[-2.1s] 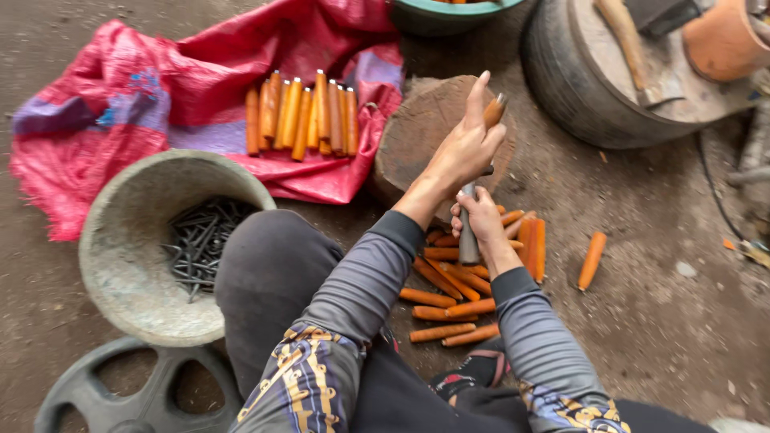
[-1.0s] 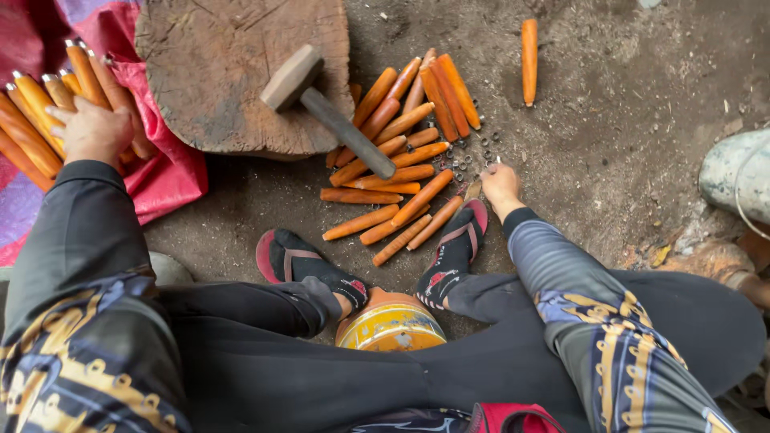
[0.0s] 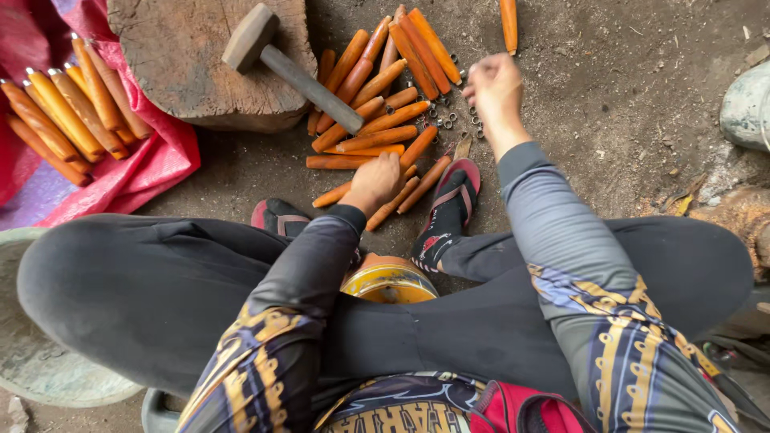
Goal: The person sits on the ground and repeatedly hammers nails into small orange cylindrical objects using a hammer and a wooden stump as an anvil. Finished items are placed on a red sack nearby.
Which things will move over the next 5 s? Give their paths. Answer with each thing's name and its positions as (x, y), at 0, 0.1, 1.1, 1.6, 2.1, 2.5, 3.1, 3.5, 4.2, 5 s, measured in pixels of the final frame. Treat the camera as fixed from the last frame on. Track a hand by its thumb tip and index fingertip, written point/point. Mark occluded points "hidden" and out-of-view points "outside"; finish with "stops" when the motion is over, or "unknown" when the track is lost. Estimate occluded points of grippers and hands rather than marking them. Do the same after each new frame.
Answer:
short sledge hammer: (286, 67) (286, 67) (286, 67) (286, 67) (286, 67) (286, 67) (286, 67) (286, 67) (286, 67) (311, 58)
orange wooden handle: (410, 154) (409, 144) (358, 147) (314, 165) (294, 135) (320, 136) (331, 133) (345, 133) (319, 147) (233, 54)
small metal ring: (464, 77) (496, 39) (391, 140) (383, 143) (451, 45) hidden hidden hidden hidden hidden
small metal ring: hidden hidden hidden hidden hidden hidden (453, 121) (432, 51) (385, 139) (238, 34)
left hand: (413, 175)/(395, 161) (426, 150)/(411, 136) (377, 165)/(374, 101) (371, 170)/(344, 140) (330, 131)/(303, 113) (356, 132)/(335, 104) (362, 138)/(340, 119) (385, 139)/(368, 89) (372, 153)/(353, 134) (258, 33)/(241, 47)
right hand: (475, 70)/(480, 66) (498, 37)/(501, 32) (396, 159)/(392, 124) (387, 152)/(378, 125) (452, 58)/(449, 48) (475, 124)/(472, 124) (451, 131)/(454, 121) (443, 50)/(438, 42) (385, 154)/(384, 128) (323, 71)/(336, 36)

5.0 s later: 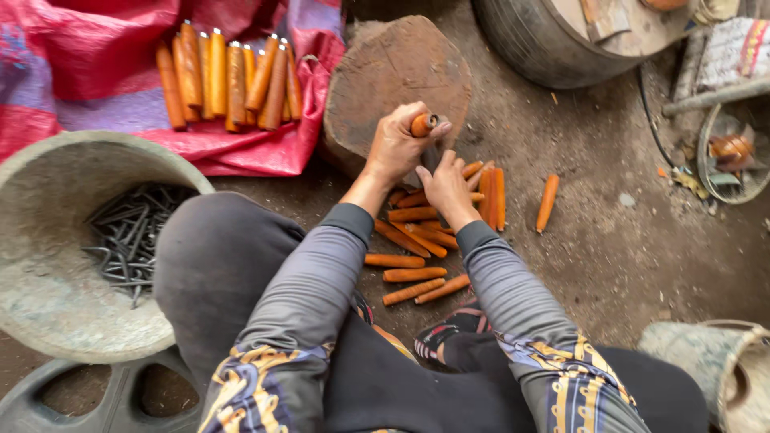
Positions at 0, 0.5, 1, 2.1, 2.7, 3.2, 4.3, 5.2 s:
short sledge hammer: (431, 156) (573, 142) (489, 142) (474, 145) (478, 155) (454, 158) (501, 161) (499, 184)
orange wooden handle: (419, 126) (429, 130) (433, 136) (421, 136) (418, 143) (411, 147) (430, 145) (414, 162)
small metal ring: (433, 120) (444, 125) (445, 132) (432, 130) (429, 140) hidden (437, 141) (421, 159)
left hand: (448, 128)/(426, 127) (453, 129)/(432, 129) (457, 145)/(446, 136) (447, 145)/(440, 136) (443, 144)/(426, 141) (434, 155)/(430, 142) (448, 154)/(436, 145) (434, 167)/(426, 157)
right hand: (421, 167)/(444, 155) (545, 161)/(550, 160) (476, 175)/(493, 166) (467, 172)/(486, 161) (474, 180)/(490, 169) (455, 181)/(474, 171) (501, 185)/(513, 174) (492, 200)/(510, 179)

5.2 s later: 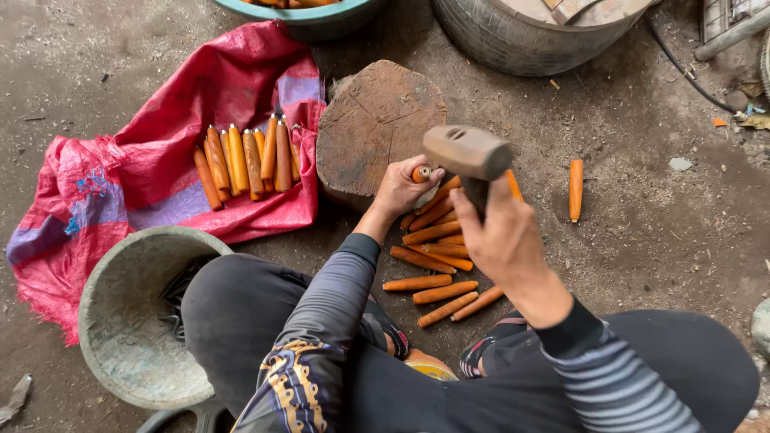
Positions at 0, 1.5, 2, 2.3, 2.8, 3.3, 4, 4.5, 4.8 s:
short sledge hammer: (472, 174) (475, 158) (473, 156) (494, 156) (454, 176) (467, 168) (458, 182) (452, 184) (480, 172)
orange wooden handle: (419, 176) (422, 172) (417, 153) (427, 161) (422, 175) (427, 175) (424, 181) (424, 185) (431, 185)
small metal ring: (425, 171) (428, 167) (424, 143) (432, 156) (432, 164) (432, 171) (434, 176) stops
left hand: (438, 175)/(430, 168) (441, 173)/(429, 170) (440, 158)/(420, 147) (443, 167)/(433, 156) (449, 174)/(449, 161) (449, 173)/(438, 168) (451, 182)/(444, 169) (450, 186)/(449, 168) (452, 184)/(447, 174)
right hand: (456, 193)/(476, 167) (461, 191)/(481, 175) (465, 185)/(486, 181) (476, 179)/(500, 168) (456, 189)/(476, 171) (456, 188)/(477, 170) (450, 202)/(472, 183) (449, 194)/(470, 175) (465, 194)/(483, 171)

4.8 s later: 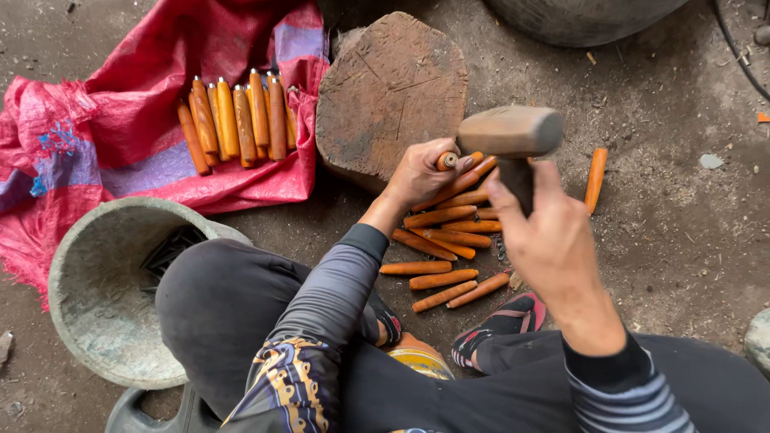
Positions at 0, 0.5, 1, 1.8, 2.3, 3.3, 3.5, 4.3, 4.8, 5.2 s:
short sledge hammer: (514, 165) (510, 155) (578, 172) (478, 173) (483, 181) (456, 136) (493, 125) (485, 185) (535, 265) (557, 253)
orange wooden handle: (444, 162) (434, 145) (450, 124) (439, 156) (421, 137) (420, 133) (425, 134) (429, 152) (464, 183) (481, 181)
small metal ring: (451, 159) (441, 137) (457, 118) (455, 154) (454, 172) (443, 135) (440, 126) (465, 128) (486, 130) (495, 154)
left hand: (468, 165)/(463, 152) (463, 147)/(446, 141) (470, 133)/(460, 119) (460, 161)/(442, 147) (426, 114)/(430, 117) (439, 144)/(432, 133) (440, 142)/(434, 130) (395, 144)/(406, 147) (461, 161)/(488, 132) (508, 175)/(499, 171)
right hand: (494, 189)/(516, 163) (496, 179)/(510, 176) (548, 179)/(551, 169) (460, 176)/(478, 151) (467, 183)/(476, 170) (443, 149)/(467, 124) (468, 144)/(491, 123) (466, 195)/(479, 185) (515, 257)/(510, 267) (539, 246)/(531, 251)

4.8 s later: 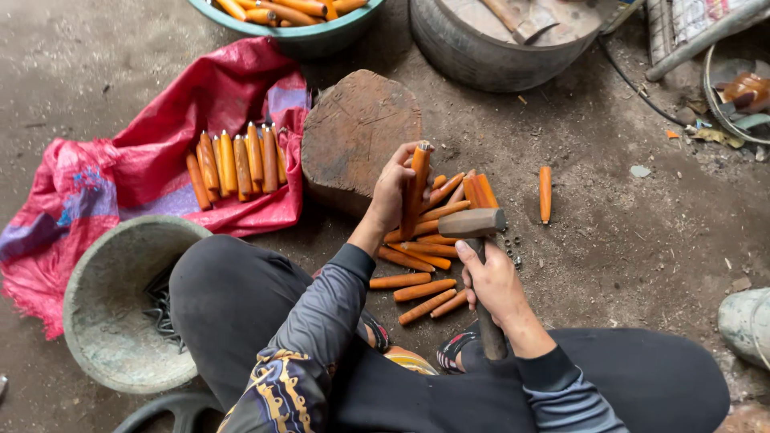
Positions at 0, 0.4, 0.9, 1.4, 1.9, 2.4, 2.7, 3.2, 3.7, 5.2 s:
short sledge hammer: (478, 250) (490, 234) (473, 229) (426, 156) (461, 132) (440, 133) (415, 156) stops
orange wooden handle: (414, 190) (421, 180) (390, 150) (396, 166) (395, 164) (398, 165) (391, 166) stops
small metal ring: (425, 147) (428, 158) (395, 145) (401, 160) (401, 158) (404, 160) hidden hidden hidden hidden
left hand: (408, 172)/(427, 149) (438, 171)/(435, 173) (415, 149)/(397, 156) (414, 162)/(406, 159) (413, 157)/(400, 162) (414, 160)/(400, 165) (408, 165)/(401, 159) (411, 164)/(407, 153) (413, 161)/(403, 156) (415, 160)/(413, 148)
right hand: (459, 243)/(460, 256) (473, 227)/(472, 238) (452, 227)/(458, 227) (409, 160)/(421, 153) (420, 147)/(436, 152) (411, 145)/(431, 139) (401, 164)/(418, 148) (396, 165)/(414, 151) (398, 166)/(417, 149) (401, 160)/(414, 145)

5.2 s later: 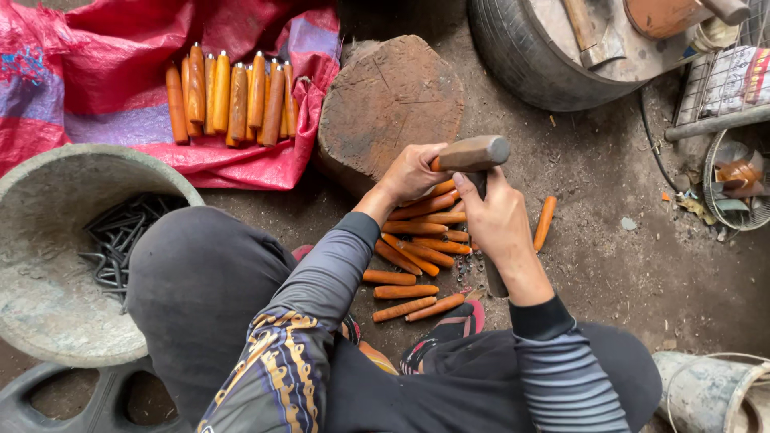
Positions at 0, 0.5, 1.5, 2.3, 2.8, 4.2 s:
short sledge hammer: (475, 177) (486, 174) (480, 179) (540, 217) (501, 226) (483, 177)
orange wooden handle: (436, 165) (440, 167) (443, 172) (454, 188) (457, 199) (439, 171)
left hand: (461, 174)/(461, 160) (460, 173)/(451, 167) (462, 179)/(459, 166) (491, 150)/(494, 139) (466, 119)/(496, 146) (462, 175)/(458, 162)
right hand: (464, 177)/(475, 163) (469, 173)/(483, 162) (462, 180)/(479, 169) (528, 199)/(521, 209) (492, 204)/(487, 213) (473, 180)/(481, 173)

